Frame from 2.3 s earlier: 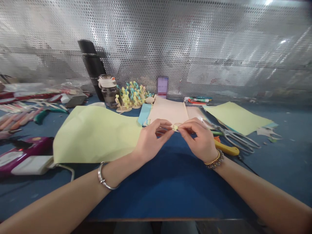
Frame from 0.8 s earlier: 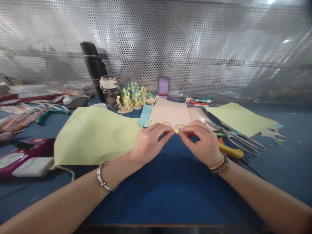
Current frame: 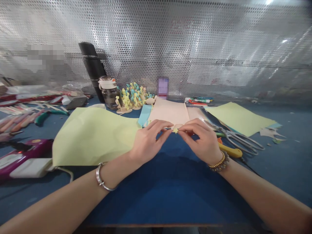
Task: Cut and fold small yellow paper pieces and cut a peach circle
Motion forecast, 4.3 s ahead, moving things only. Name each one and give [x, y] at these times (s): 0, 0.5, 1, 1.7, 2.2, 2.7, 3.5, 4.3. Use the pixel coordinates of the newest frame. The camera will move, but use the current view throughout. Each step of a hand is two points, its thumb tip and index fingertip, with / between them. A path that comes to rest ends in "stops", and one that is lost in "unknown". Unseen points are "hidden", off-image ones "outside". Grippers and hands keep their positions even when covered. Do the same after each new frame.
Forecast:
left hand: [170, 131]/[171, 128] [171, 133]/[173, 133] [170, 132]/[172, 132] [172, 134]/[172, 132] [171, 132]/[172, 133] [170, 131]/[172, 132] [166, 124]/[169, 127] [173, 128]/[171, 128]
right hand: [180, 131]/[179, 132] [181, 133]/[179, 133] [181, 132]/[179, 131] [181, 131]/[180, 132] [181, 132]/[179, 133] [181, 131]/[178, 129] [175, 132]/[176, 136] [176, 134]/[174, 128]

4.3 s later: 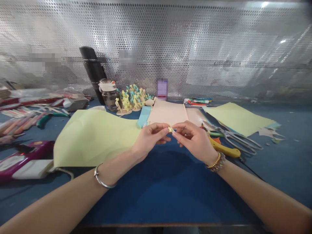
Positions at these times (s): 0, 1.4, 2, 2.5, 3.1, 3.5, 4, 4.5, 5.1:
small yellow paper star: [171, 129] [187, 117] [187, 117] [186, 121] [183, 122] stops
large yellow paper sheets: [95, 138] [95, 138] [95, 138] [98, 137] [102, 135] [99, 133] [97, 132] [96, 120] [94, 125]
left hand: [171, 129]/[169, 129] [146, 112]/[150, 109] [116, 118]/[114, 106] unknown
right hand: [174, 134]/[172, 129] [187, 119]/[186, 119] [190, 119]/[187, 119] [188, 122]/[186, 123] [196, 110]/[190, 105] [201, 108]/[191, 104] [233, 96]/[234, 83] [183, 120]/[178, 115] [187, 118]/[183, 113]

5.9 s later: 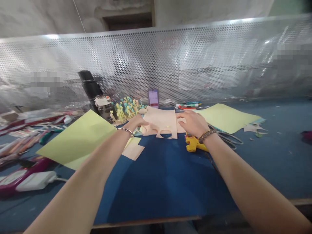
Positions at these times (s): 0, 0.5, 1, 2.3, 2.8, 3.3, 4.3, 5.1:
peach paper sheet with circular cutouts: [159, 119] [154, 114] [143, 99] [130, 110] [126, 117] [123, 116] [124, 117] [126, 118]
metal scissors: [224, 136] [224, 136] [224, 136] [224, 136] [213, 133] [210, 133] hidden hidden
yellow hot glue gun: [195, 144] [195, 144] [195, 144] [195, 144] [195, 144] [195, 144] hidden [202, 137]
right hand: [181, 121]/[177, 118] [181, 121]/[177, 119] [176, 122]/[172, 119] [173, 123]/[170, 119] [215, 136]/[218, 134] [219, 140]/[228, 142] unknown

